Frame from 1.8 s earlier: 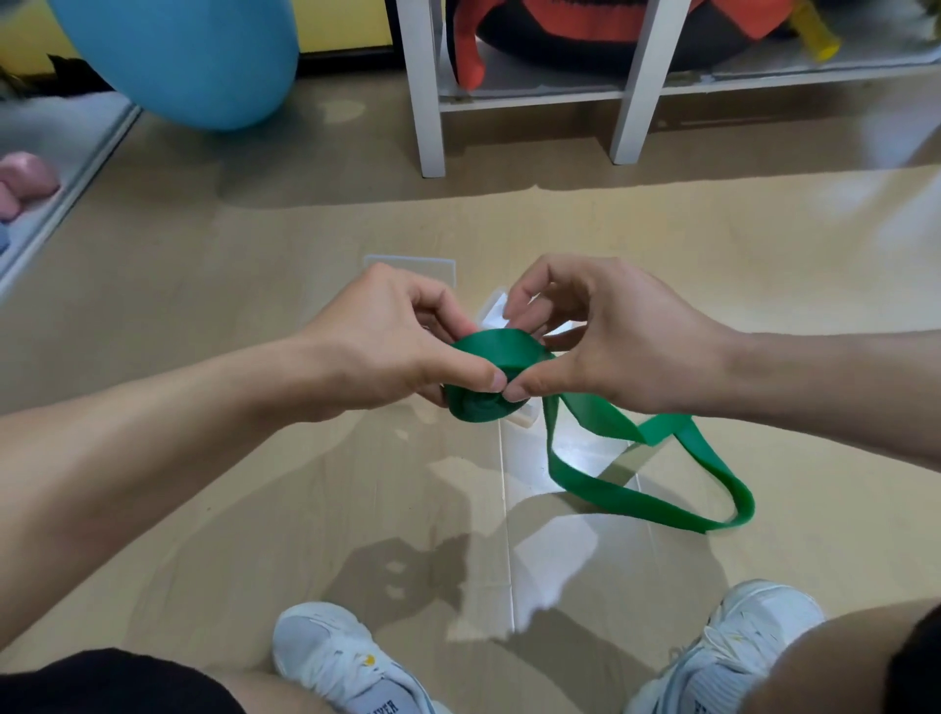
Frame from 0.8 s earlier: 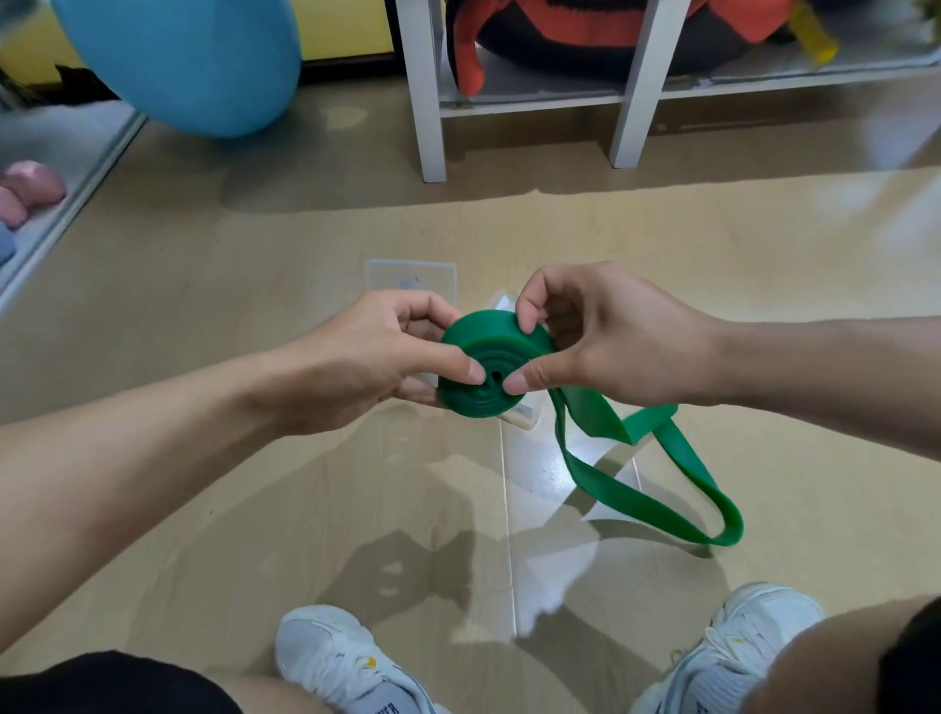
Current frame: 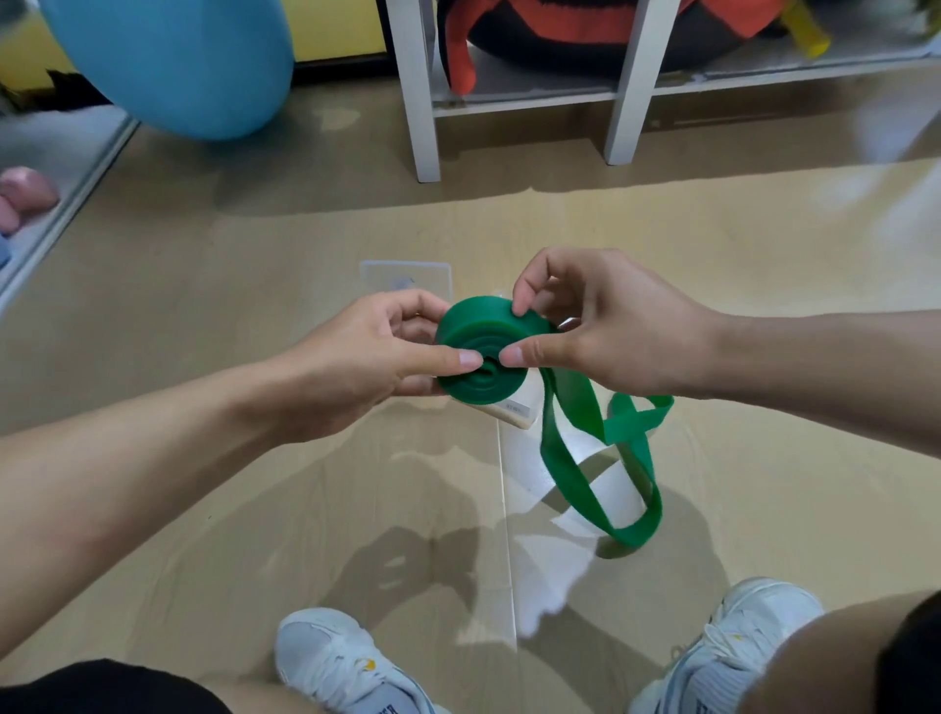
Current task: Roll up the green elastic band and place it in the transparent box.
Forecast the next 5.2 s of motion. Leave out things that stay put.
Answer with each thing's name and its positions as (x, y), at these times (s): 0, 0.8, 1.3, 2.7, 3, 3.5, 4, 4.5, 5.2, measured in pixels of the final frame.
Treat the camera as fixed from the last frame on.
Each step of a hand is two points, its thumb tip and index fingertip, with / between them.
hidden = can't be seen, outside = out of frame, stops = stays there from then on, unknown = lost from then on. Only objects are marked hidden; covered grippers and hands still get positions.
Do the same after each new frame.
green elastic band: (491, 345) (480, 379) (490, 351) (475, 357) (477, 357) (489, 379) (494, 388) (490, 359) (486, 351)
left hand: (487, 373)/(469, 337) (503, 410)/(490, 356) (490, 373)/(472, 333) (478, 392)/(466, 352) (476, 391)/(461, 348) (466, 413)/(459, 363) (503, 438)/(480, 373) (462, 412)/(440, 347) (468, 396)/(448, 341)
right hand: (497, 359)/(518, 316) (492, 407)/(500, 357) (502, 383)/(527, 340) (498, 386)/(513, 340) (494, 380)/(512, 315) (499, 418)/(529, 350) (494, 418)/(510, 346) (511, 385)/(538, 341) (515, 382)/(538, 330)

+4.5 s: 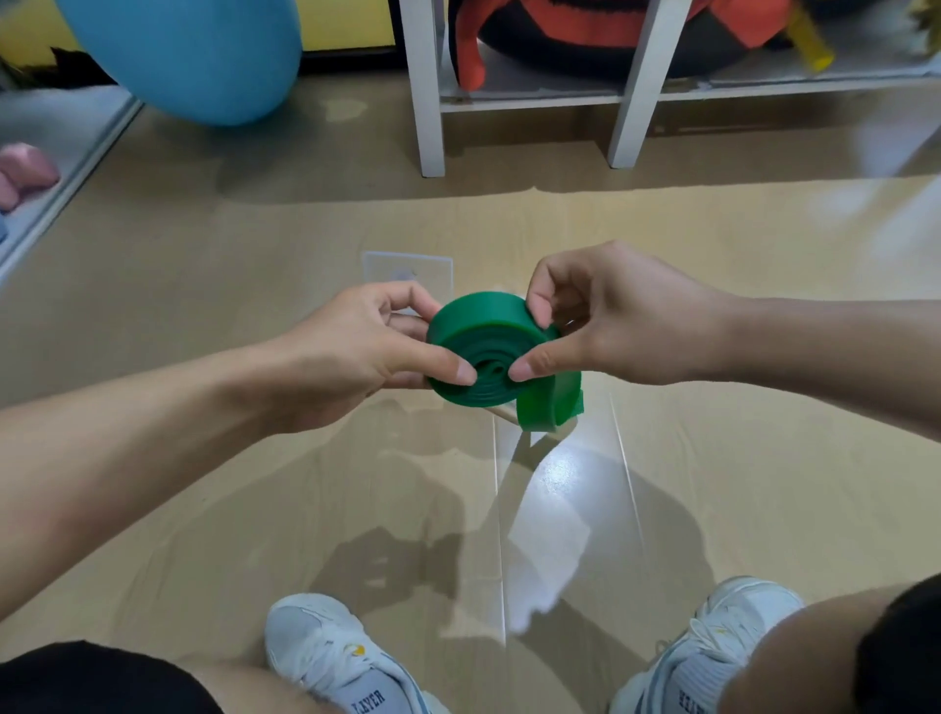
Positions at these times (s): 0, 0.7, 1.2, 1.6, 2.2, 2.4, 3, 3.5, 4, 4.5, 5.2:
green elastic band: (494, 346) (491, 338) (498, 391) (490, 359) (491, 335) (494, 356) (493, 360) (496, 403) (491, 379) (483, 356) (477, 393)
left hand: (465, 396)/(445, 333) (473, 381)/(454, 327) (486, 429)/(477, 379) (467, 398)/(458, 345) (467, 354)/(461, 322) (479, 402)/(477, 335) (472, 390)/(456, 357) (514, 429)/(494, 390) (474, 411)/(477, 365) (470, 384)/(460, 342) (497, 414)/(507, 371)
right hand: (514, 372)/(542, 330) (518, 369)/(542, 319) (501, 417)/(512, 367) (508, 379)/(527, 331) (513, 357)/(544, 309) (510, 370)/(532, 330) (514, 376)/(537, 320) (507, 418)/(514, 371) (502, 407)/(494, 330) (496, 361)/(492, 296) (498, 417)/(507, 343)

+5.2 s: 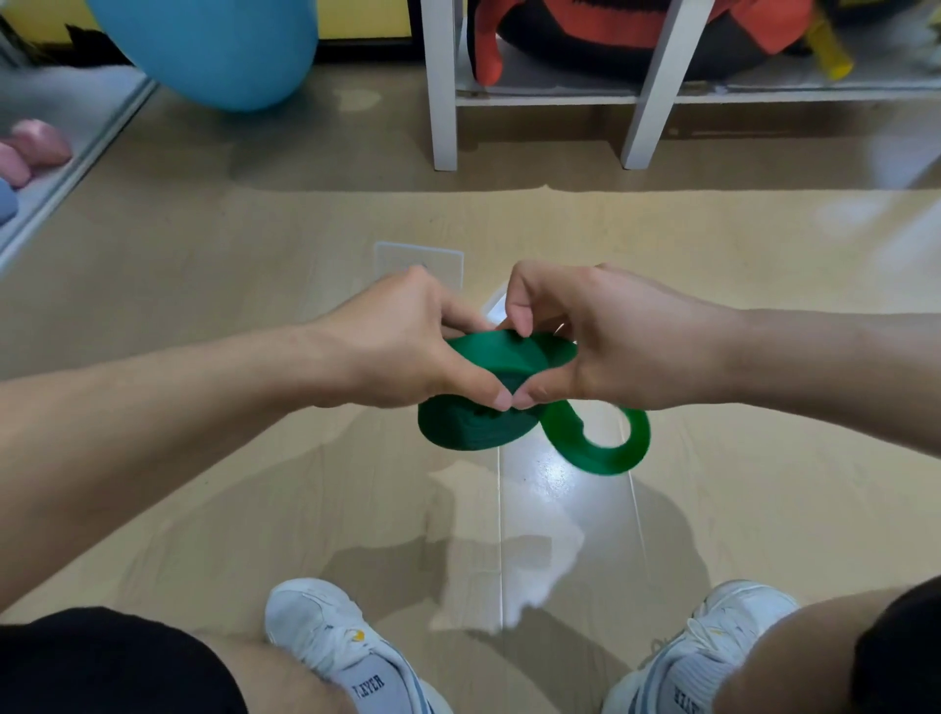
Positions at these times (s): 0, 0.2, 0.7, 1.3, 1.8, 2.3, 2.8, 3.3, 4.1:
green elastic band: (493, 383) (487, 371) (469, 360) (433, 370) (489, 395) (480, 389) (483, 387) (513, 398) (509, 424)
left hand: (512, 404)/(523, 362) (479, 389)/(493, 345) (437, 370)/(459, 330) (407, 400)/(428, 356) (476, 413)/(497, 372) (459, 416)/(479, 369) (467, 394)/(488, 350) (527, 434)/(499, 398) (515, 447)/(506, 405)
right hand: (513, 407)/(526, 334) (548, 411)/(533, 321) (588, 349)/(589, 368) (587, 352)/(572, 350) (495, 413)/(518, 356) (509, 413)/(534, 364) (498, 397)/(524, 345) (518, 417)/(514, 372) (524, 433)/(527, 392)

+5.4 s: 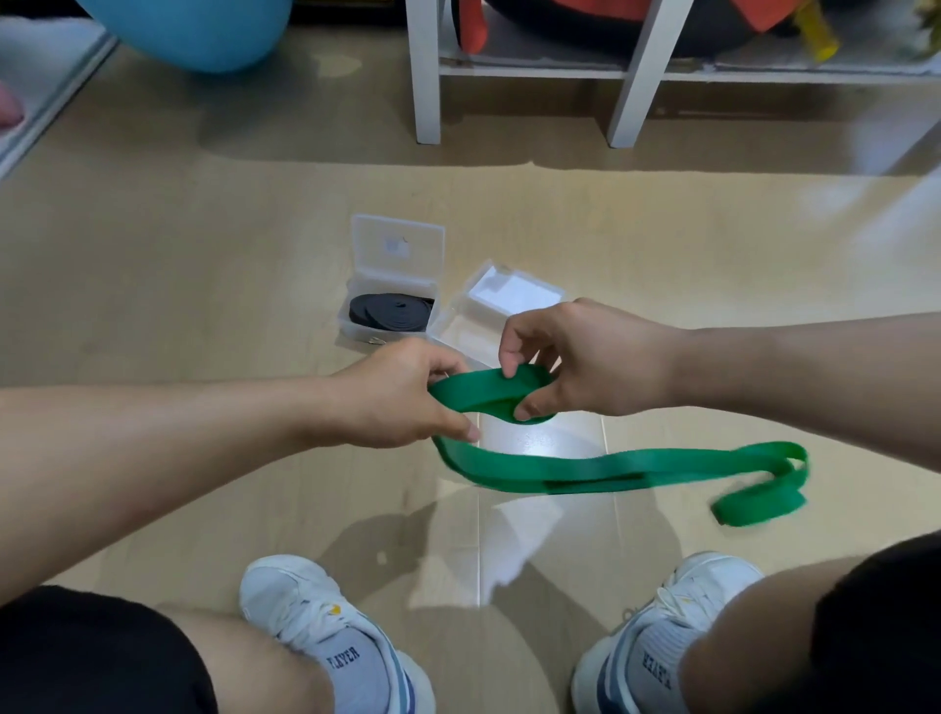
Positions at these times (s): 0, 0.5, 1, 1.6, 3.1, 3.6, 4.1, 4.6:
green elastic band: (491, 395) (486, 389) (486, 382) (503, 371) (495, 382) (493, 326) (494, 330) (493, 297)
left hand: (478, 433)/(477, 408) (477, 426)/(469, 408) (474, 428)/(484, 409) (519, 384)/(494, 396) (489, 368)/(475, 335) (462, 336)/(474, 318) (482, 330)/(481, 321) (503, 382)/(506, 290)
right hand: (512, 417)/(508, 375) (510, 417)/(503, 372) (540, 396)/(530, 351) (532, 390)/(538, 341) (475, 337)/(486, 326) (470, 363)/(492, 287) (473, 341)/(443, 309) (480, 272)/(515, 333)

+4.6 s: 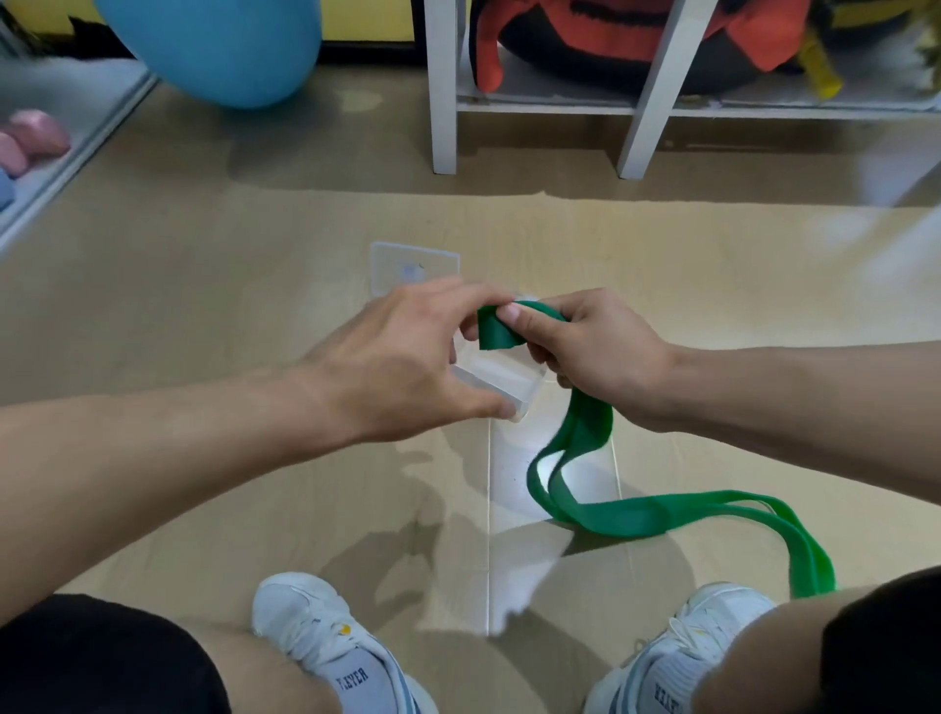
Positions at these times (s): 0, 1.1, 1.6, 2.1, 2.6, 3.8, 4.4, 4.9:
green elastic band: (507, 327) (496, 280) (517, 312) (508, 300) (509, 362) (502, 302) (510, 344) (498, 327)
left hand: (516, 407)/(520, 320) (485, 276)/(495, 275) (515, 327)/(497, 306) (492, 293)/(484, 300) (516, 417)/(494, 364) (491, 341)/(488, 299) (523, 394)/(513, 337) (484, 380)/(468, 323)
right hand: (495, 303)/(528, 361) (498, 317)/(488, 272) (491, 334)/(475, 295) (493, 332)/(508, 294) (506, 383)/(488, 352) (503, 347)/(524, 288) (507, 368)/(485, 339) (495, 366)/(515, 317)

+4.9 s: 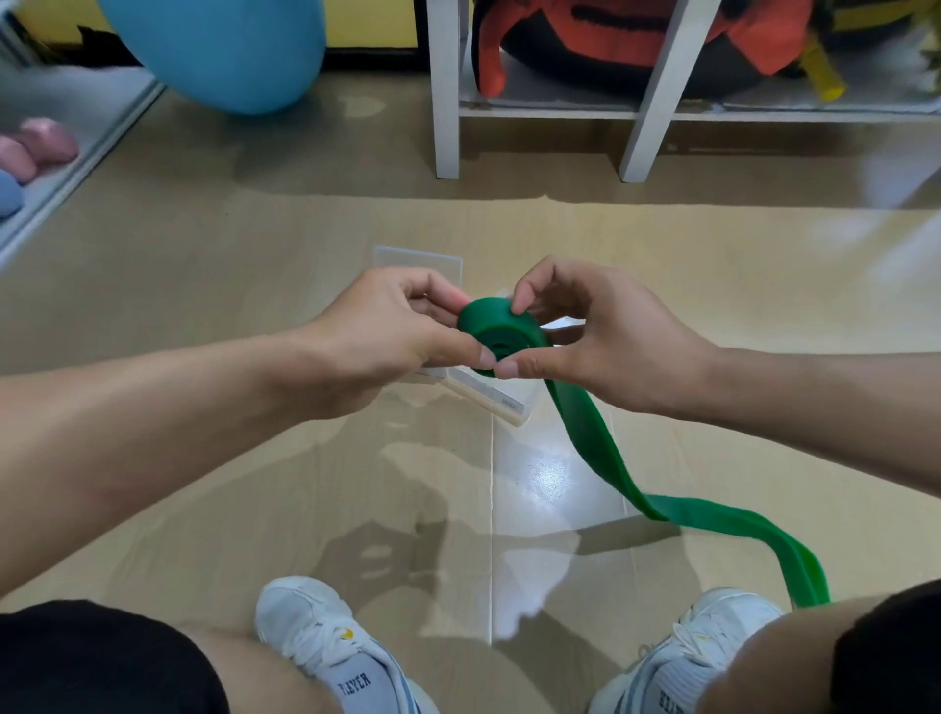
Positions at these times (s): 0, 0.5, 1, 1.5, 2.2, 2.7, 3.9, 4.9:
green elastic band: (500, 331) (509, 365) (503, 372) (501, 343) (506, 368) (494, 324) (503, 372) (487, 270)
left hand: (486, 384)/(470, 328) (524, 405)/(499, 344) (507, 417)/(498, 381) (496, 390)/(468, 354) (513, 418)/(504, 361) (469, 364)/(480, 317) (513, 411)/(500, 372) (493, 250)/(489, 243)
right hand: (498, 370)/(517, 321) (509, 390)/(509, 353) (505, 399)/(477, 355) (494, 370)/(519, 327) (501, 405)/(526, 339) (506, 364)/(534, 313) (513, 401)/(523, 357) (556, 419)/(550, 356)

